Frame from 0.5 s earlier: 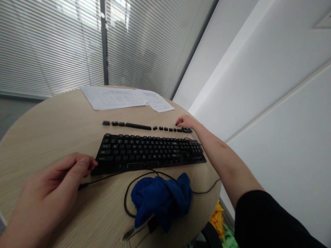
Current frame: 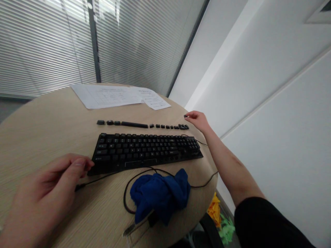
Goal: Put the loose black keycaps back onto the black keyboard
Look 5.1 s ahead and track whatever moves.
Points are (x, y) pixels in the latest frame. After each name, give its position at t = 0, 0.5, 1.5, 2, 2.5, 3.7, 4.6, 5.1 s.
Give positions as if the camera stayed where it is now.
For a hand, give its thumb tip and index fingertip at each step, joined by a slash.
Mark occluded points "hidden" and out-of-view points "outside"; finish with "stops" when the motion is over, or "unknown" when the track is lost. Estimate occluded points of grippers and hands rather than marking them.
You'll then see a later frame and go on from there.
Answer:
small black keycap: (186, 116) (196, 147) (193, 149) (194, 148) (193, 148) hidden hidden hidden
right hand: (185, 119)/(185, 117) (196, 150)/(196, 149) (193, 152)/(192, 152) (195, 151)/(192, 151) (196, 150)/(192, 151) (197, 150)/(192, 150) (183, 124)/(182, 123) (180, 124)/(179, 124)

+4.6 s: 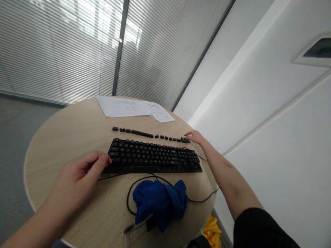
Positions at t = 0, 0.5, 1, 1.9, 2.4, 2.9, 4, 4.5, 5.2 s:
small black keycap: (183, 138) (183, 138) (182, 138) (200, 159) (198, 161) (198, 162) (199, 162) (200, 162) (202, 161)
right hand: (186, 137)/(185, 136) (183, 137)/(182, 137) (182, 137)/(182, 136) (204, 161)/(203, 158) (197, 164)/(194, 162) (197, 164)/(194, 160) (196, 164)/(194, 163) (195, 164)/(194, 163) (199, 163)/(198, 161)

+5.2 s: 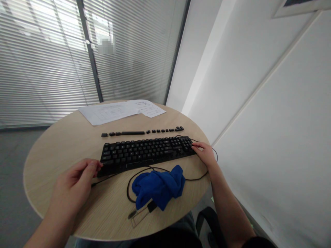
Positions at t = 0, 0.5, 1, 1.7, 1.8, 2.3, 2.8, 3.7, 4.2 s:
right hand: (193, 147)/(192, 145) (191, 149)/(189, 147) (191, 149)/(189, 148) (191, 149)/(190, 148) (191, 149)/(189, 148) (191, 149)/(190, 148) (191, 148)/(191, 147) (191, 147)/(191, 150) (191, 147)/(191, 152)

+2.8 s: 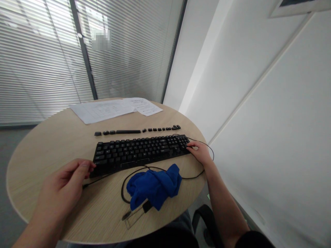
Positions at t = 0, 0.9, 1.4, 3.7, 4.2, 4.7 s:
small black keycap: (175, 126) (175, 126) (175, 126) (173, 125) (181, 123) (190, 144)
right hand: (188, 147)/(188, 146) (187, 146)/(188, 149) (187, 146)/(188, 151) (173, 126)/(172, 125) (180, 122)/(179, 120) (190, 145)/(189, 143)

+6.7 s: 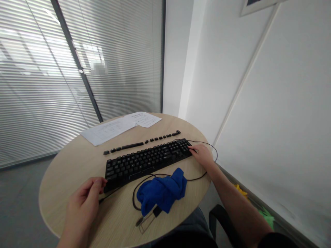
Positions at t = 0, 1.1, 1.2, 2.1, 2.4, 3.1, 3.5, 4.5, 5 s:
right hand: (191, 150)/(188, 147) (193, 147)/(191, 146) (193, 147)/(191, 146) (192, 150)/(190, 148) (192, 150)/(190, 148) (192, 149)/(191, 148) (192, 150)/(190, 150) (185, 133)/(181, 129) (183, 133)/(179, 131)

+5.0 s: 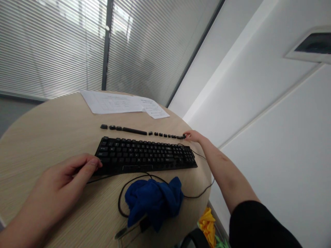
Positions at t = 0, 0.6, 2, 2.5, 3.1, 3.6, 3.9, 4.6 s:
small black keycap: (185, 135) (200, 159) (197, 161) stops
right hand: (186, 140)/(183, 136) (199, 162)/(199, 156) (196, 164)/(193, 158) (198, 164)/(195, 160) stops

